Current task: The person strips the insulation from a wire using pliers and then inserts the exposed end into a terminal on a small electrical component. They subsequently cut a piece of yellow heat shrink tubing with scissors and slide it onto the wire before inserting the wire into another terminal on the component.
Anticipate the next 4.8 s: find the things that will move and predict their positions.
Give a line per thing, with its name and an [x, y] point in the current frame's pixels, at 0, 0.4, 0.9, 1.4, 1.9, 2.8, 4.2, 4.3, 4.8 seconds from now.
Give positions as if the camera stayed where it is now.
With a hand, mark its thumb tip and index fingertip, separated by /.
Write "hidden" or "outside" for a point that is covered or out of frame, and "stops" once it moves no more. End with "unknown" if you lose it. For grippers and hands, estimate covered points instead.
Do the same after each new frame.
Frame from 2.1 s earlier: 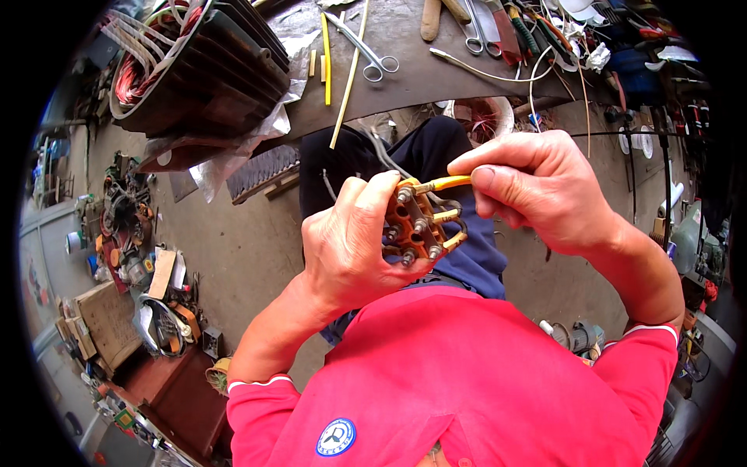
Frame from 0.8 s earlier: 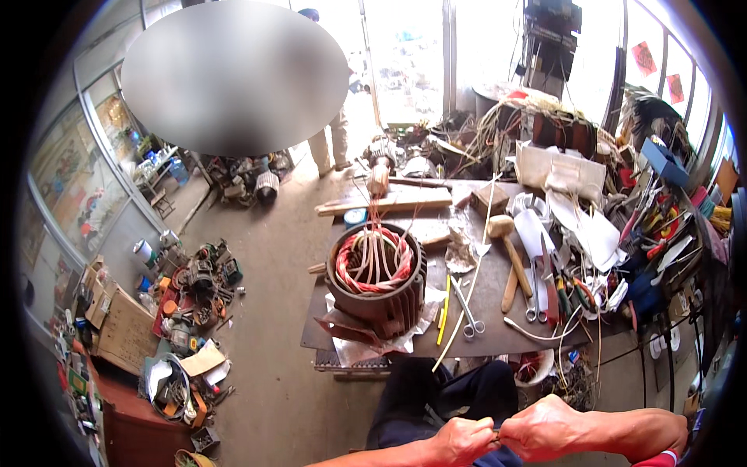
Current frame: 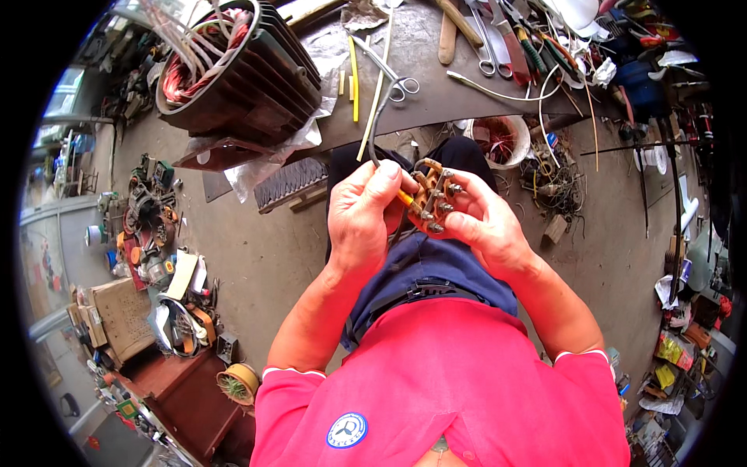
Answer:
orange terminal block with lead wires: [432, 195] [455, 181] [539, 176] [526, 195] [503, 212] [492, 232] [485, 235] [481, 236] [497, 229]
short yellow tubing piece: [404, 197] [414, 187] [509, 161] [500, 179] [463, 221] hidden [452, 264] stops
left hand: [388, 162]/[406, 185] [394, 167]/[406, 177] [429, 84]/[422, 87] [478, 183]/[495, 159] [452, 229]/[449, 215] [441, 254]/[457, 233] [438, 270]/[443, 246] [438, 269]/[443, 245] [453, 250]/[462, 238]
right hand: [446, 216]/[435, 173] [454, 193]/[458, 148] [508, 194]/[539, 156] [500, 218]/[530, 176] [482, 247]/[495, 183] [475, 271]/[469, 195] [470, 276]/[464, 194] [469, 276]/[462, 194] [488, 259]/[479, 191]

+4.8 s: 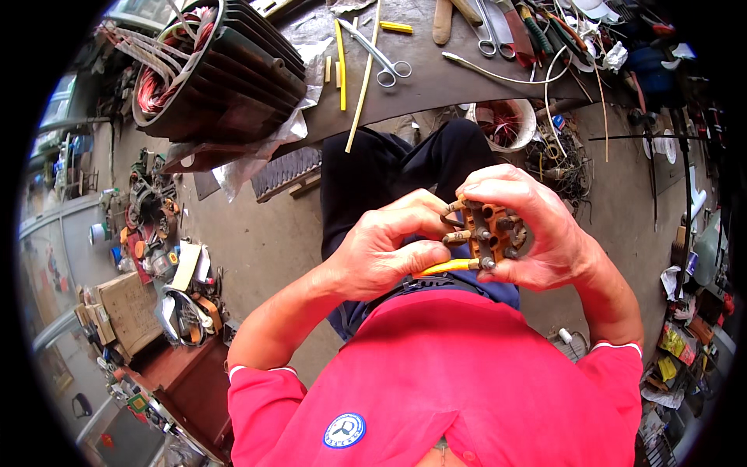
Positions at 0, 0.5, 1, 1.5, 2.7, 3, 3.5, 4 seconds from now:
orange terminal block with lead wires: [493, 232] [491, 217] [484, 201] [507, 77] hidden hidden hidden hidden
short yellow tubing piece: [446, 267] [464, 242] [456, 223] [473, 96] hidden hidden hidden hidden
short yellow tubing piece: [396, 28] [396, 28] [396, 28] [396, 28] [400, 34] [386, 24] [329, 120] [314, 146]
left hand: [444, 253]/[455, 240] [454, 228]/[454, 211] [437, 209]/[436, 198] [397, 99]/[388, 94] [389, 39]/[391, 33] [383, 33]/[385, 25] [298, 121]/[315, 92] [285, 154]/[297, 120]
right hand: [483, 263]/[471, 194] [486, 247]/[476, 182] [483, 228]/[468, 171] [518, 105]/[495, 55] [515, 23]/[510, 13] [532, 54]/[532, 43] [472, 147]/[473, 125] [455, 151]/[454, 135]

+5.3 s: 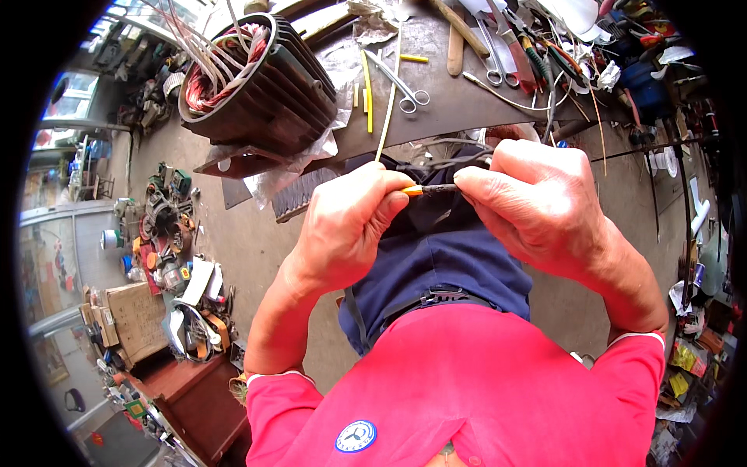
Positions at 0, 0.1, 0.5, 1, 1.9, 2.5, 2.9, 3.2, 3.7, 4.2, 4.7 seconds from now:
orange terminal block with lead wires: hidden hidden [500, 243] hidden hidden [509, 249] [498, 195] [502, 251] [499, 216] [495, 183] [506, 184]
short yellow tubing piece: [410, 190] [410, 196] [419, 212] [430, 234] [278, 227] [382, 267] [405, 244] [363, 223] [393, 253] [409, 271] [403, 219]
left hand: [409, 202]/[408, 184] [414, 205]/[412, 190] [421, 205]/[420, 190] [440, 239]/[440, 215] [302, 208]/[301, 198] [385, 221]/[370, 228] [434, 243]/[425, 240] [409, 228]/[409, 201] [418, 236]/[412, 203] [418, 235]/[416, 219] [408, 235]/[421, 216]
right hand: [485, 191]/[481, 186] [478, 197]/[480, 192] [473, 211]/[475, 210] [476, 226]/[478, 222] [496, 226]/[500, 224] [485, 228]/[495, 228] [480, 236]/[489, 230] [485, 227]/[492, 219] [482, 222]/[492, 216] [472, 225]/[483, 221] [487, 221]/[494, 218]

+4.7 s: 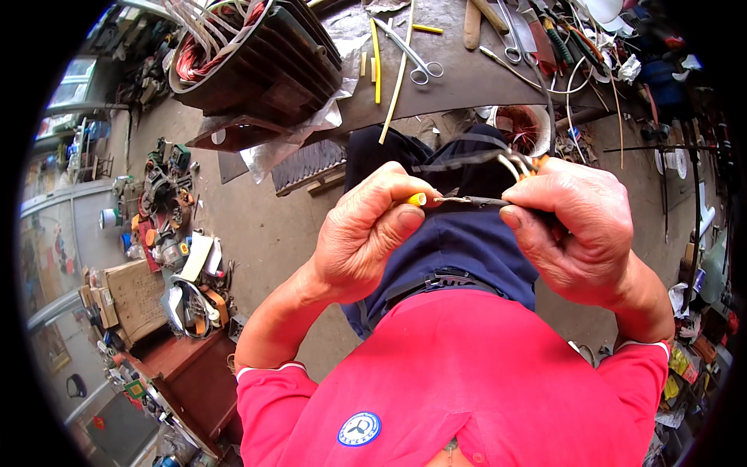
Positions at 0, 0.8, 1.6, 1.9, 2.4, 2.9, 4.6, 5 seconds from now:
orange terminal block with lead wires: [535, 169] [519, 174] [490, 208] [501, 215] [512, 221] [527, 151] [505, 217] [498, 226]
short yellow tubing piece: hidden hidden hidden hidden hidden [497, 139] [471, 252] [472, 260]
short yellow tubing piece: [417, 200] [463, 215] [467, 191] [459, 183] [476, 171] [510, 112] [446, 239] [448, 246]
left hand: [420, 217]/[435, 196] [465, 229]/[469, 197] [444, 203]/[455, 183] [434, 200]/[435, 169] [479, 171]/[473, 145] unknown
right hand: [510, 208]/[519, 206] [492, 216]/[500, 209] [483, 195]/[482, 168] [488, 202]/[476, 158] [478, 193]/[467, 165] [485, 160]/[504, 91] [477, 214]/[481, 204] [473, 223]/[479, 214]

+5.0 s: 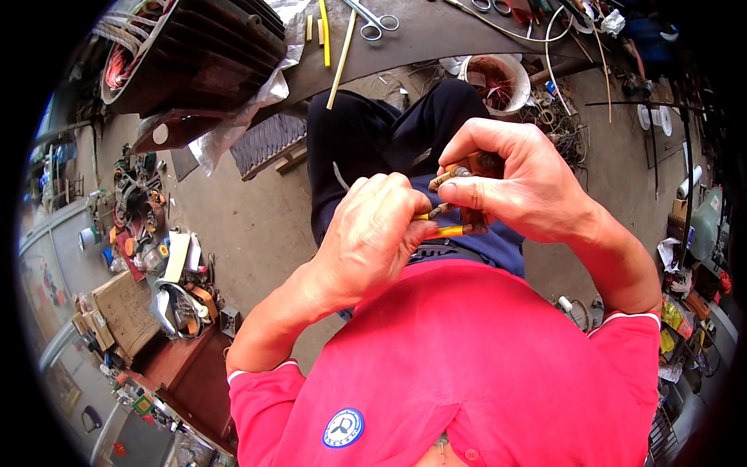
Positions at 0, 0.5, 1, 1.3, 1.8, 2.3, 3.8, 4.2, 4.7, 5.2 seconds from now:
orange terminal block with lead wires: [476, 190] [469, 178] [459, 184] [452, 185] [459, 180] [466, 199] [465, 221] [469, 219] [470, 213] [462, 213]
short yellow tubing piece: [448, 232] [439, 220] [436, 224] [430, 223] [428, 223] [420, 233] [436, 241] [425, 261] [439, 248] [432, 249]
short yellow tubing piece: [420, 217] [419, 206] [408, 210] [407, 210] [406, 208] [405, 207] [411, 233] [414, 230] [424, 223] [414, 229]
left hand: [425, 222]/[418, 210] [409, 210]/[415, 182] [411, 208]/[415, 193] [404, 205]/[413, 189] [404, 205]/[413, 181] [381, 214]/[400, 190] [402, 243]/[408, 227] [401, 236]/[398, 218] [419, 233]/[422, 217] [413, 239]/[419, 220]
right hand: [445, 189]/[453, 178] [439, 178]/[450, 164] [431, 187]/[446, 167] [430, 182]/[440, 168] [446, 199]/[437, 168] [457, 209]/[438, 167] [468, 228]/[439, 190] [463, 231]/[436, 187] [465, 222]/[439, 175] [464, 221]/[432, 177]

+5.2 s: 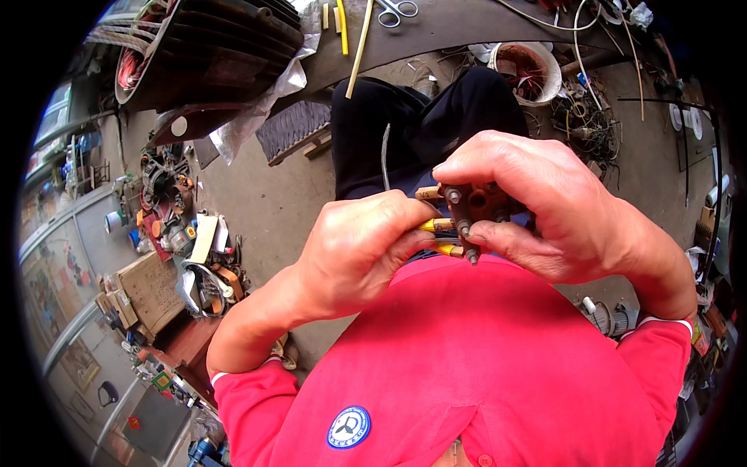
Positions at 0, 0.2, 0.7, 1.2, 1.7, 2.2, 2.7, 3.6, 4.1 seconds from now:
orange terminal block with lead wires: [479, 212] [479, 217] [489, 216] [481, 215] [480, 216] [479, 213] [517, 192] [471, 178] [521, 154]
short yellow tubing piece: [445, 249] [443, 258] [448, 252] [445, 257] [441, 254] [458, 240] [473, 226] [466, 224] hidden
short yellow tubing piece: [430, 225] [439, 229] [437, 228] [434, 227] [433, 229] [446, 223] [461, 217] [483, 212] [540, 178]
left hand: [429, 236]/[435, 217] [415, 231]/[424, 207] [426, 241]/[429, 223] [427, 236]/[419, 218] [418, 242]/[413, 216] [434, 238]/[415, 226] [436, 199]/[456, 161] [439, 201]/[428, 183] [438, 151]/[426, 131]
right hand: [482, 220]/[446, 174] [481, 239]/[449, 184] [488, 226]/[457, 176] [480, 231]/[451, 179] [479, 225]/[448, 178] [481, 234]/[454, 181] [531, 195]/[492, 170] [499, 216]/[456, 171] [489, 167]/[486, 147]

